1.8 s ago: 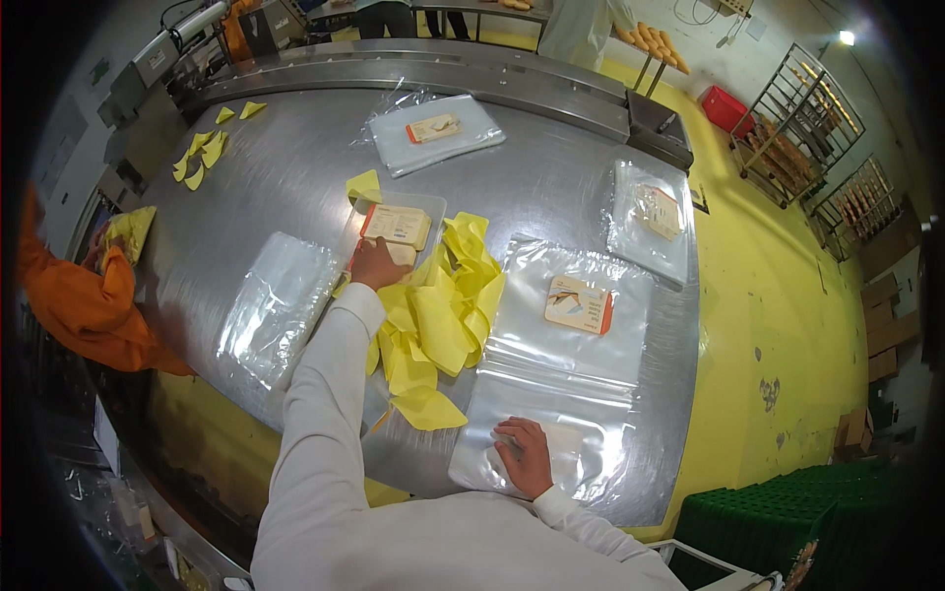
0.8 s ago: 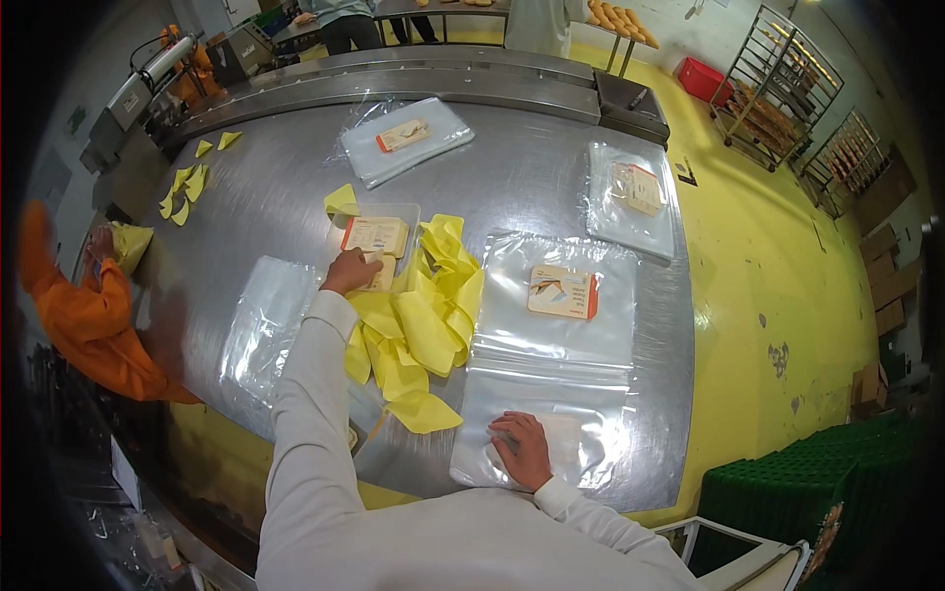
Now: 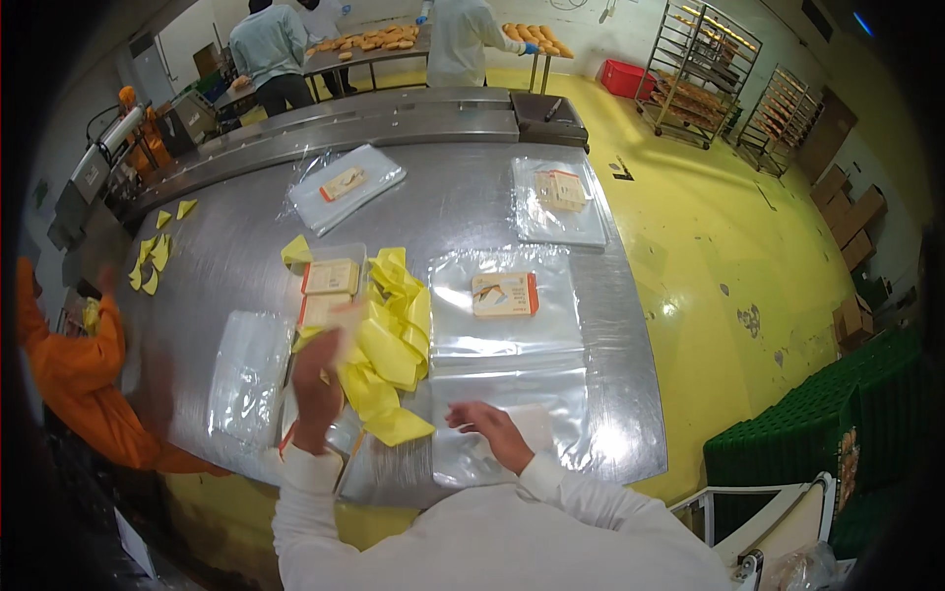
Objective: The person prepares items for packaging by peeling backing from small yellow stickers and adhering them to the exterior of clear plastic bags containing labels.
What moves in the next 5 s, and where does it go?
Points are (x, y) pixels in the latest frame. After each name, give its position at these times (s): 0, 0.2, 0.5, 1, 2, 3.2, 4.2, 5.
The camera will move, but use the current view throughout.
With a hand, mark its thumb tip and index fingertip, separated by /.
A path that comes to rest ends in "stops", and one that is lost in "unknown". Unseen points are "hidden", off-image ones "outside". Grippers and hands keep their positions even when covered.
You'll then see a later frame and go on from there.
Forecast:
small stack of cream and orange labels: (344, 328) (433, 438) (413, 465) (394, 445) (389, 463) (383, 454) stops
cream and orange sticker label: hidden hidden hidden hidden (413, 441) (426, 429) (439, 408) (493, 408)
left hand: (337, 358)/(342, 341) (422, 467)/(432, 452) (412, 487)/(399, 470) (400, 456)/(390, 447) (409, 470)/(396, 468) (452, 447)/(451, 438) (467, 442)/(460, 434) (514, 443)/(497, 425)
right hand: (465, 417)/(454, 409) (449, 426)/(440, 412) (428, 448)/(422, 431) (471, 430)/(469, 423) (439, 454)/(444, 446) (473, 435)/(471, 431) (478, 438)/(477, 437) (515, 442)/(519, 445)

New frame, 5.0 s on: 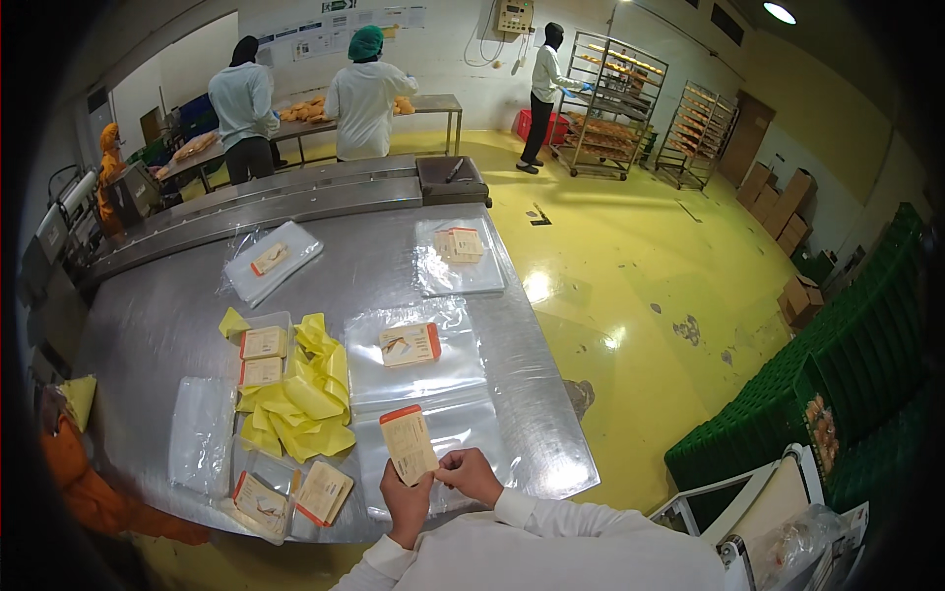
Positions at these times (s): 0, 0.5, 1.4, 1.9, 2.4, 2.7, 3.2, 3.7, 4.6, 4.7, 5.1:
cream and orange sticker label: (409, 443) (426, 448) (264, 479) (431, 429) (522, 407) (507, 410) (499, 413) (500, 413) (514, 420) (515, 419) (449, 455)
left hand: (432, 471)/(413, 457) (428, 479)/(418, 474) (269, 524)/(266, 521) (340, 469)/(332, 453) (493, 589)/(382, 569) outside outside unknown
right hand: (435, 472)/(441, 475) (433, 474)/(434, 475) (337, 410)/(340, 416) (460, 417)/(461, 414) (544, 413)/(545, 412) (531, 416)/(532, 415) (531, 416)/(532, 415) (532, 418)/(533, 417) (543, 421)/(543, 420) (543, 421)/(543, 419) (480, 445)/(481, 445)

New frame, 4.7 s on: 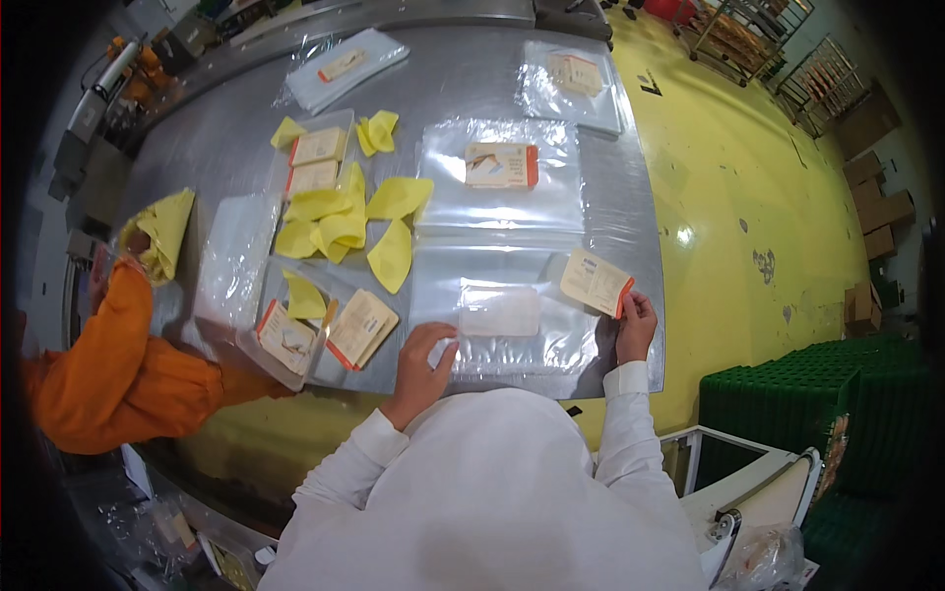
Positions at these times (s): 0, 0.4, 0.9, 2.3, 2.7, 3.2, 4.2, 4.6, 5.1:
cream and orange sticker label: (596, 282) (527, 306) (521, 315) (530, 310) (521, 322) (522, 321) (511, 317) (516, 316) (571, 73)
clear plastic bag: (498, 310) (498, 310) (498, 310) (498, 310) (498, 310) (498, 310) (498, 310) (507, 307) (567, 84)
left hand: (456, 347)/(454, 333) (482, 347)/(452, 283) unknown
right hand: (625, 295)/(626, 293) (554, 303)/(554, 302) (547, 307)/(547, 306) (555, 307)/(556, 308) (541, 316)/(543, 316) (539, 316)/(544, 317) (529, 348)/(532, 334) (529, 346)/(536, 333) (559, 116)/(558, 110)

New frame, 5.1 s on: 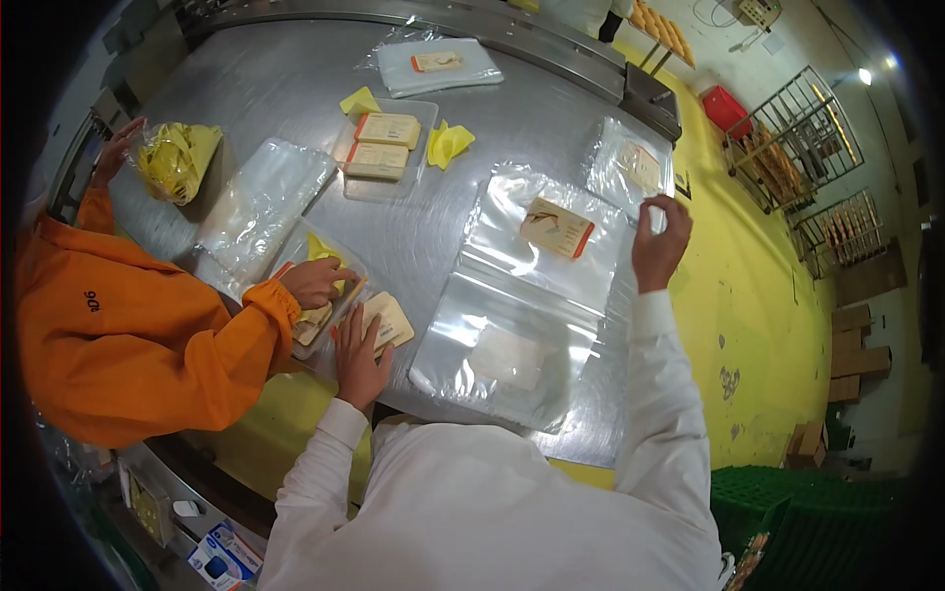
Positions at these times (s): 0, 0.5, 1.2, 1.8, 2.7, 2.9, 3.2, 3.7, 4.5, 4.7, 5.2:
cream and orange sticker label: hidden hidden hidden (385, 326) (476, 318) (463, 326) (457, 325) (459, 330) (470, 341) (473, 351) (475, 349)
left hand: (388, 349)/(378, 320) (389, 347)/(375, 314) (390, 351)/(379, 315) (385, 343)/(378, 320) (490, 368)/(484, 353) (496, 349)/(494, 343) (495, 348)/(492, 342) (497, 352)/(495, 343) (501, 359)/(500, 353) stops
right hand: (633, 216)/(635, 211) (515, 356)/(523, 338) (485, 371)/(486, 360) (501, 369)/(500, 361) (510, 349)/(498, 353) (501, 351)/(492, 357) (502, 358)/(493, 358) (500, 355)/(494, 357) (502, 360)/(496, 358) stops

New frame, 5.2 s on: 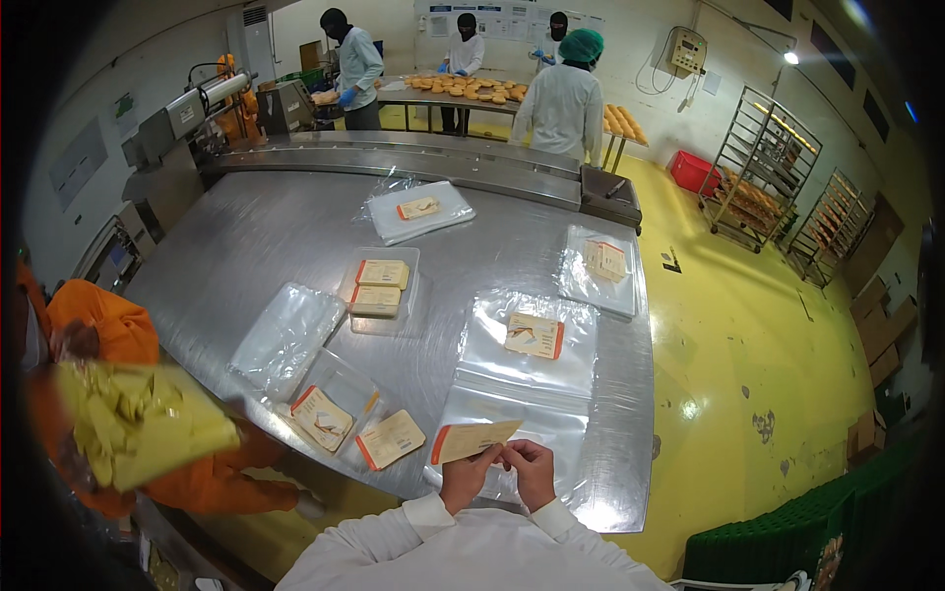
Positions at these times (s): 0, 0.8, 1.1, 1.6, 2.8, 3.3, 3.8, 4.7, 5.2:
cream and orange sticker label: (474, 440) (499, 431) (492, 414) (477, 402) (337, 410) (355, 389) (341, 381) (322, 361) (328, 363)
left hand: (499, 447)/(499, 443) (514, 447)/(513, 446) (510, 430)/(510, 429) (495, 416)/(495, 413) (349, 423)/(351, 416) (352, 412)/(361, 404) (339, 400)/(346, 400) (332, 382)/(341, 379) (334, 385)/(342, 379)
right hand: (503, 449)/(500, 450) (533, 463)/(531, 466) (576, 564)/(569, 572) (559, 534)/(552, 539) (424, 470)/(428, 472) (360, 450)/(365, 452) (356, 458)/(361, 458) (329, 387)/(330, 393) (344, 397)/(343, 397)

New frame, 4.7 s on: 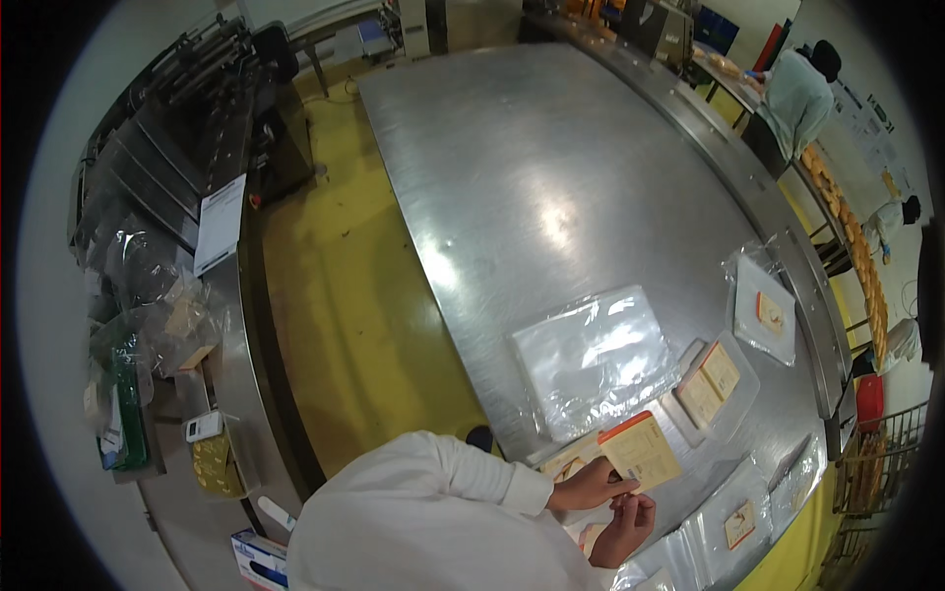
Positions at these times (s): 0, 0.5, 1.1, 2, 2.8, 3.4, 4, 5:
cream and orange sticker label: (638, 452) (644, 463) (660, 501) (657, 528) (690, 590) (697, 561) (688, 588) (641, 576)
yellow sticker backing: hidden hidden hidden (643, 541) (664, 590) outside outside outside
left hand: (634, 488)/(637, 478) (639, 500)/(642, 488) (638, 514)/(646, 507) (653, 513)/(653, 512) (686, 583)/(688, 580) (683, 564)/(689, 560) outside (633, 561)/(663, 550)
right hand: (632, 498)/(627, 502) (632, 509)/(630, 506) (640, 513)/(639, 513) (638, 551)/(639, 556) outside outside outside outside/(652, 589)

